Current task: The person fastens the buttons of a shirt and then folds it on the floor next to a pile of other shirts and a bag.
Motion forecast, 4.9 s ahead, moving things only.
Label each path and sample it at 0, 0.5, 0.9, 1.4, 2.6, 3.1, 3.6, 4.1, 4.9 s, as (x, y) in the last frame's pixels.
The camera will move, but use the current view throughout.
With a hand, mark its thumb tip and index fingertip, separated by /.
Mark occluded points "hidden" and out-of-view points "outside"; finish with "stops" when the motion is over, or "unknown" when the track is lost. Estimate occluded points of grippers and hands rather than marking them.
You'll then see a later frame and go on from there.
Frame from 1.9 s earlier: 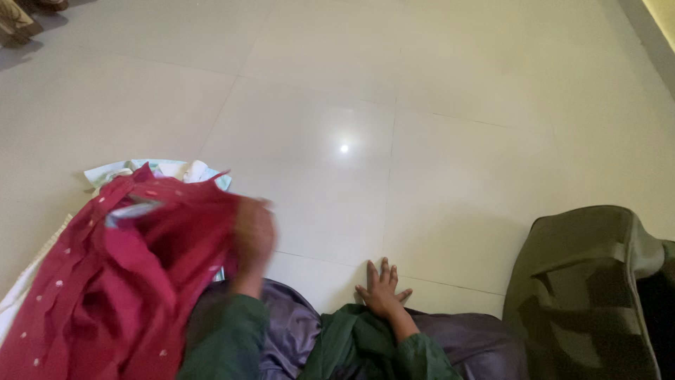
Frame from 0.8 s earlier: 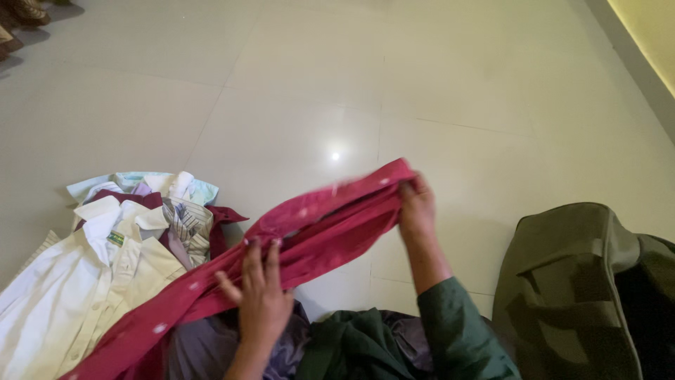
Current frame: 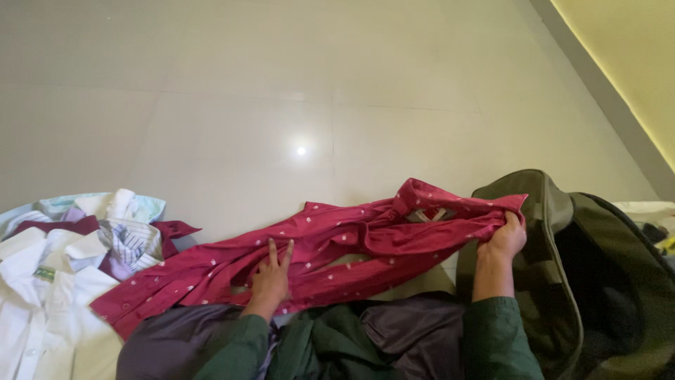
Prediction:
red shirt with white floral print: (316, 248) (373, 234) (374, 269) (373, 266) (340, 159) (313, 269) stops
left hand: (286, 288)/(290, 241) (323, 244)/(313, 243) (358, 322)/(348, 314) (366, 260)/(348, 242) outside (262, 304)/(273, 290) (282, 262)/(279, 258) (287, 273)/(279, 250) (264, 254)/(260, 237)
right hand: (509, 208)/(512, 201) (533, 203)/(537, 194) (456, 216)/(456, 209) (438, 233)/(442, 234) outside/(663, 82) (459, 243)/(458, 239) (387, 244)/(387, 244) (379, 244)/(376, 235) (416, 240)/(415, 234)

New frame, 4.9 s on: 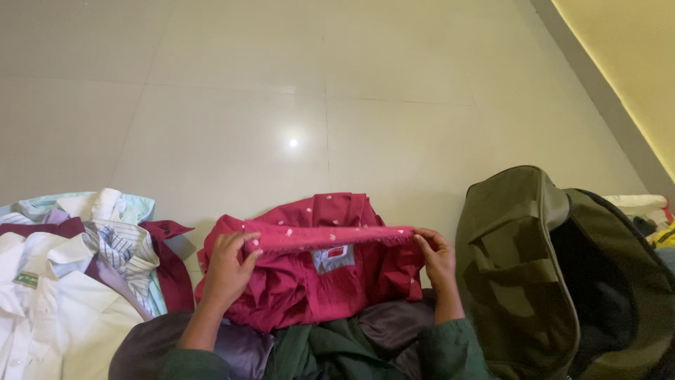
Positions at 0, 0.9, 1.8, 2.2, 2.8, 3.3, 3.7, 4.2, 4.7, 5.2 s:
left hand: (260, 252)/(256, 235) (316, 272)/(310, 260) (254, 251)/(249, 248) (266, 259)/(263, 247) (255, 242)/(252, 240) (257, 241)/(253, 245) (275, 243)/(272, 244) (289, 278)/(286, 276) (284, 271)/(280, 269) (299, 290)/(295, 285)
right hand: (416, 237)/(415, 231) (364, 263)/(368, 263) (423, 243)/(421, 239) (399, 249)/(397, 241) (408, 241)/(412, 240) (404, 241)/(408, 240) (344, 254)/(346, 239) (323, 267)/(322, 245) (332, 263)/(328, 253) (326, 269)/(324, 256)

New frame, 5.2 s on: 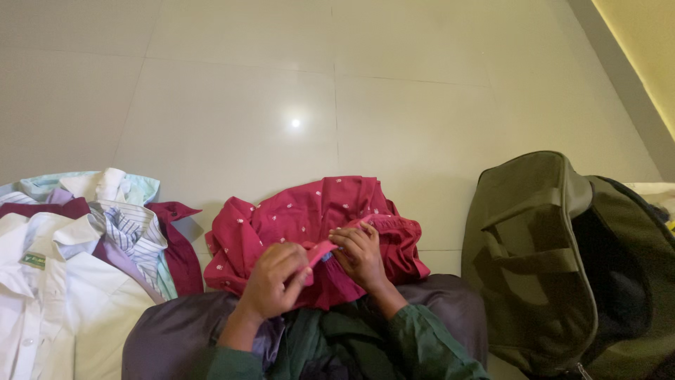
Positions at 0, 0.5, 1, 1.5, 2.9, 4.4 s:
left hand: (308, 271)/(304, 266) (329, 305)/(322, 297) (329, 299)/(322, 295) (320, 271)/(317, 264) (266, 251)/(260, 247) (319, 261)/(317, 249)
right hand: (333, 250)/(331, 237) (346, 247)/(333, 234) (339, 252)/(336, 248) (325, 265)/(324, 246) (378, 229)/(361, 208) (345, 256)/(346, 252)

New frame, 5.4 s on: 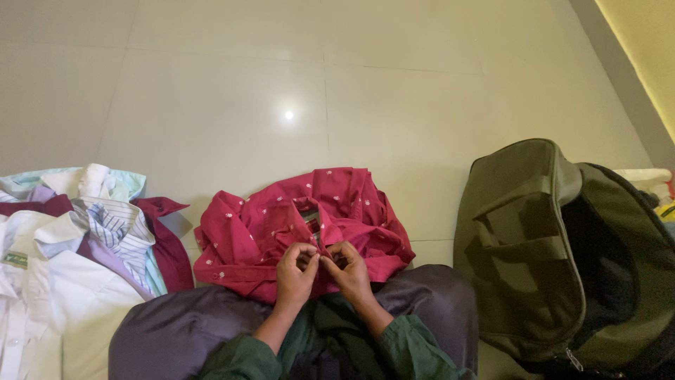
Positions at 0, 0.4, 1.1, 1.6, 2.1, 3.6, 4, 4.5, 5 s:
left hand: (317, 256)/(313, 252) (314, 254)/(311, 252) (310, 255)/(307, 255) (313, 255)/(313, 254) (314, 253)/(313, 252) (317, 255)/(313, 244) (266, 230)/(265, 228) (285, 250)/(273, 234) (298, 251)/(289, 243)
right hand: (323, 259)/(327, 257) (324, 258)/(324, 253) (326, 258)/(323, 259) (322, 262)/(323, 259) (317, 261)/(323, 256) (328, 252)/(328, 251) (387, 214)/(387, 211) (357, 227)/(362, 222) (375, 215)/(378, 209)

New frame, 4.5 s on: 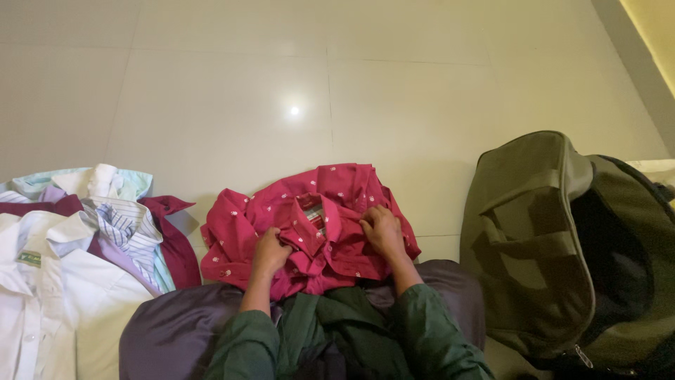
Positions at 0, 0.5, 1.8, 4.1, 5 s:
red shirt with white floral print: (308, 228) (309, 226) (381, 183) (349, 314) (310, 162)
left hand: (289, 246)/(277, 230) (303, 246)/(293, 238) (248, 146)/(253, 164) (207, 265)/(226, 260) (278, 218)/(274, 203)
right hand: (361, 222)/(366, 217) (379, 210)/(382, 204) (614, 96)/(605, 93) (654, 267)/(631, 258) (382, 194)/(385, 189)

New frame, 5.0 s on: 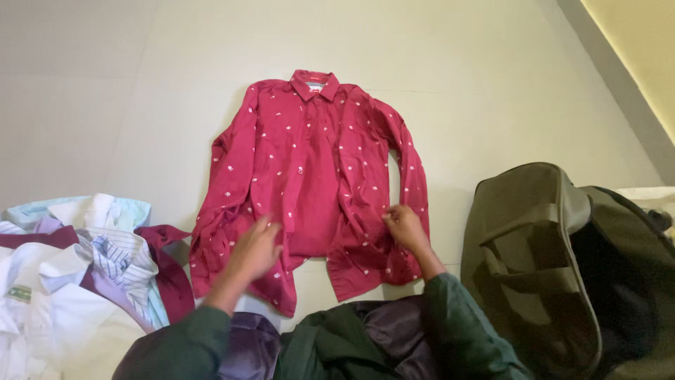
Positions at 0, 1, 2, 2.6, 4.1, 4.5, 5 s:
red shirt with white floral print: (311, 185) (310, 183) (311, 187) (316, 190) stops
left hand: (279, 241)/(275, 225) (240, 233)/(245, 232) (309, 281)/(315, 267) (317, 306)/(317, 305) (293, 279)/(287, 277) (286, 276)/(284, 279) (291, 270)/(284, 275)
right hand: (384, 216)/(387, 211) (382, 220)/(382, 218) (405, 233)/(412, 236) (349, 285)/(356, 272) (346, 277)/(351, 271) (435, 239)/(431, 234) (340, 302)/(341, 294)

